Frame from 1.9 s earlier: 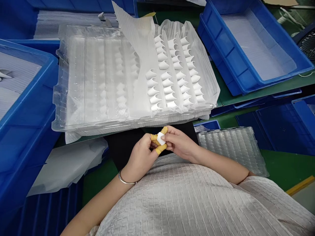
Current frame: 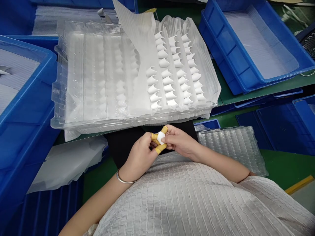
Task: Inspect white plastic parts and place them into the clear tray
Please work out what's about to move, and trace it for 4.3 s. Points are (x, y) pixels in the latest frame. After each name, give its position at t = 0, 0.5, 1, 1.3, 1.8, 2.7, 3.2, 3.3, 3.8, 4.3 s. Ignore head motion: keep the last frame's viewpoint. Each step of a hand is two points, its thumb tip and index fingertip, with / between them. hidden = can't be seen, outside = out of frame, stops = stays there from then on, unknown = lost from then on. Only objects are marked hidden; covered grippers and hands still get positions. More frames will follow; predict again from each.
small white plastic part: (161, 138) (161, 138) (162, 138) (162, 138) (162, 139) (166, 142) (165, 141) (166, 142) (164, 137) (164, 136)
left hand: (164, 144)/(156, 145) (165, 144)/(159, 142) (164, 144)/(158, 144) (165, 145)/(159, 144) (166, 146)/(160, 143) (167, 149)/(165, 143) (164, 147)/(162, 147) (165, 147)/(162, 147) (163, 143)/(163, 136) (162, 142)/(161, 139)
right hand: (162, 142)/(164, 136) (165, 143)/(166, 137) (163, 142)/(165, 138) (163, 142)/(166, 138) (167, 142)/(167, 139) (170, 125)/(172, 133) (163, 132)/(171, 140) (166, 128)/(171, 138) (166, 139)/(166, 133) (167, 142)/(163, 131)

